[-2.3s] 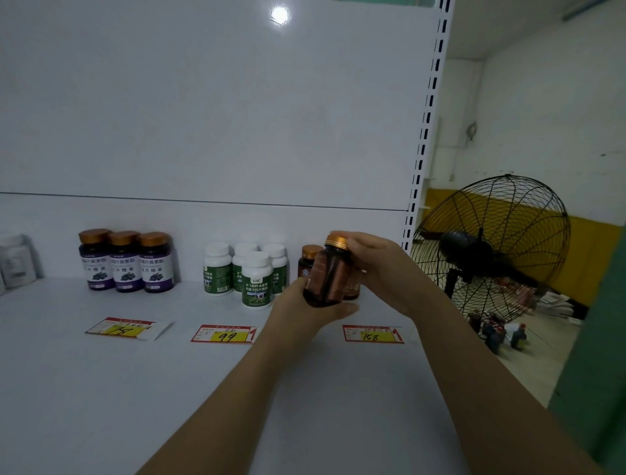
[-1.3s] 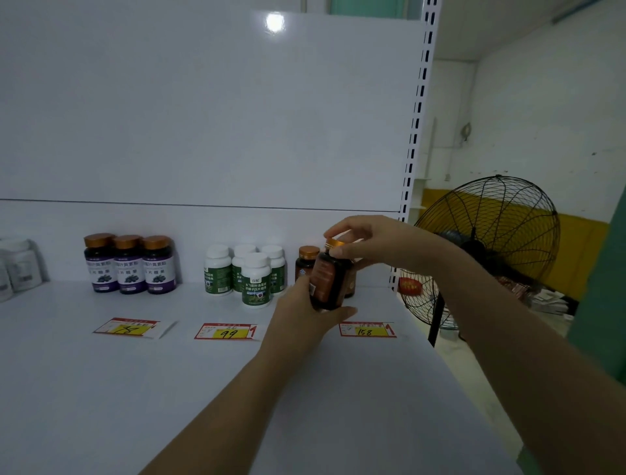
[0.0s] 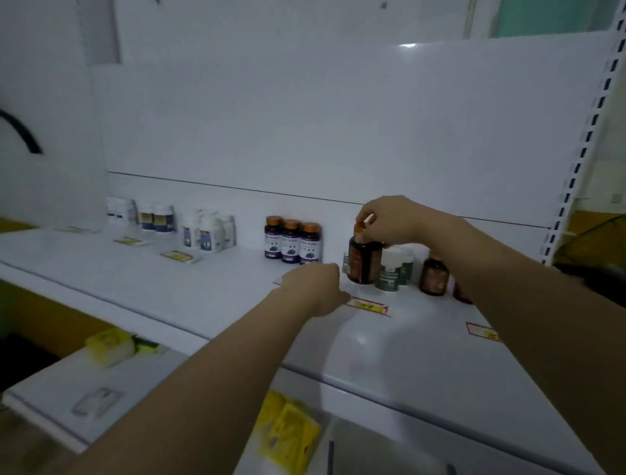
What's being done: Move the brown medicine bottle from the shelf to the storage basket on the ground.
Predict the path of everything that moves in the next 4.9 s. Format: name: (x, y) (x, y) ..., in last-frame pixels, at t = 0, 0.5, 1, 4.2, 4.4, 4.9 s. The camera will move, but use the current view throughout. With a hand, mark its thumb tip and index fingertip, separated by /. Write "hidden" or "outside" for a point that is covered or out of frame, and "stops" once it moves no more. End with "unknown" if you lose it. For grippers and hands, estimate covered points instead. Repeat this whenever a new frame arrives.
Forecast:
brown medicine bottle with orange cap: (365, 257) (79, 232) outside hidden hidden hidden
left hand: (351, 292)/(333, 276) (63, 276)/(41, 273) outside (31, 328)/(28, 328) (18, 290)/(13, 292) (5, 226)/(6, 223)
right hand: (354, 236)/(357, 225) (53, 212)/(61, 197) outside (49, 318)/(53, 314) (29, 279)/(32, 275) (28, 208)/(33, 202)

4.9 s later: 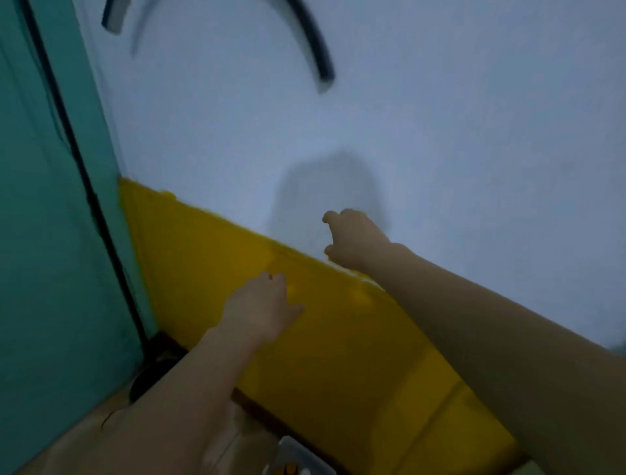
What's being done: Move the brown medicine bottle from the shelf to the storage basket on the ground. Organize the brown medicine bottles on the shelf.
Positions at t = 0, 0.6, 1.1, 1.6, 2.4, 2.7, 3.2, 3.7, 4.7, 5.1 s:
left hand: (305, 297)/(282, 275) outside unknown

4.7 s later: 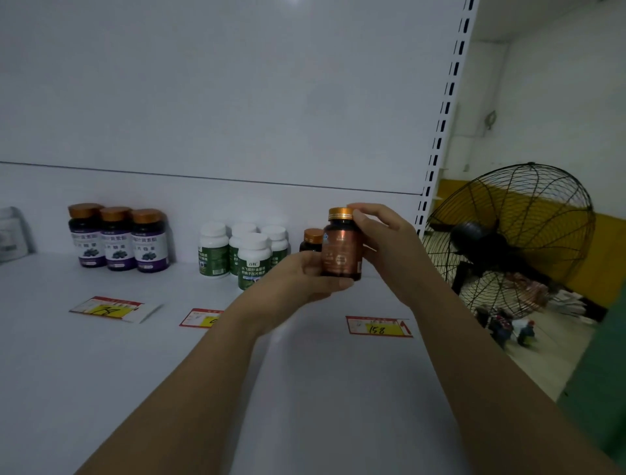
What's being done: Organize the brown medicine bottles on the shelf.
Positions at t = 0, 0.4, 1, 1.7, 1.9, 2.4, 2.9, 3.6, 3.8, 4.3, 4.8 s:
brown medicine bottle with orange cap: (341, 245) (340, 247) (340, 250) (349, 253) (345, 254) (346, 254) (343, 252) (311, 239) (314, 233) (344, 276) (334, 270)
left hand: (352, 288)/(359, 268) (353, 289)/(345, 262) (357, 291)/(343, 261) (362, 295)/(345, 270) (357, 295)/(344, 269) (359, 295)/(342, 264) (361, 292)/(352, 271) (308, 258)/(307, 217) (318, 257)/(314, 217) (353, 257)/(349, 283) (344, 297)/(338, 276)
right hand: (355, 215)/(344, 209) (352, 213)/(344, 211) (350, 213)/(345, 213) (360, 220)/(358, 219) (360, 218)/(353, 219) (361, 218)/(352, 217) (358, 225)/(345, 214) (307, 263)/(306, 214) (312, 251)/(313, 202) (347, 234)/(341, 254) (334, 249)/(342, 233)

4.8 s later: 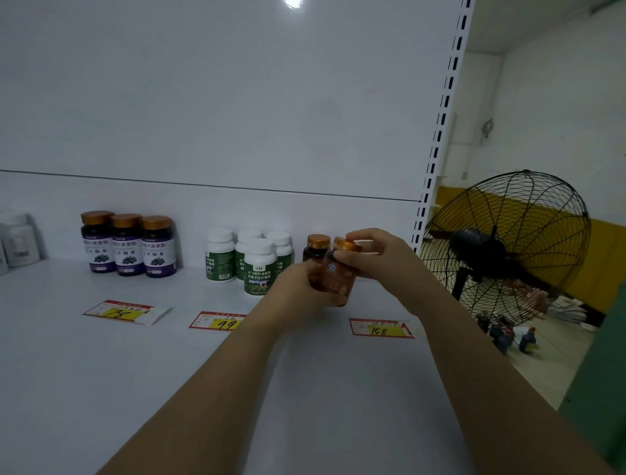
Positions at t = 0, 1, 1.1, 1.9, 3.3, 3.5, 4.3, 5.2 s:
brown medicine bottle with orange cap: (337, 272) (347, 260) (344, 260) (354, 259) stops
brown medicine bottle with orange cap: (315, 252) (315, 252) (315, 252) (304, 253) (357, 249) (355, 246) (357, 253) (350, 246)
left hand: (347, 299)/(341, 279) (369, 321)/(325, 286) (368, 321)/(326, 286) (363, 317)/(329, 285) (372, 284)/(365, 282) (372, 285)/(361, 276) (368, 287)/(350, 267) (363, 287)/(342, 259)
right hand: (337, 253)/(344, 237) (359, 265)/(364, 224) (355, 265)/(366, 225) (305, 229)/(313, 225) (364, 218)/(351, 223) (366, 215)/(351, 214) (359, 220)/(356, 214) (358, 221)/(352, 208)

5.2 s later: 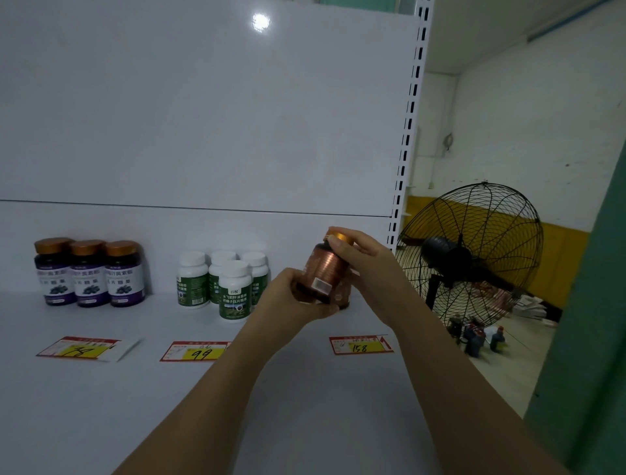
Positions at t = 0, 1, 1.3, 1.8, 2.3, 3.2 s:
brown medicine bottle with orange cap: (326, 268) (301, 264) (301, 258) (316, 293) (310, 280) (305, 270)
left hand: (340, 306)/(319, 278) (307, 289)/(300, 252) (309, 285)/(302, 251) (321, 267)/(325, 306) (318, 305)/(312, 286) (321, 315)/(301, 288)
right hand: (333, 241)/(326, 228) (304, 289)/(299, 243) (305, 280)/(301, 233) (315, 254)/(313, 275) (313, 268)/(315, 241) (302, 247)/(308, 244)

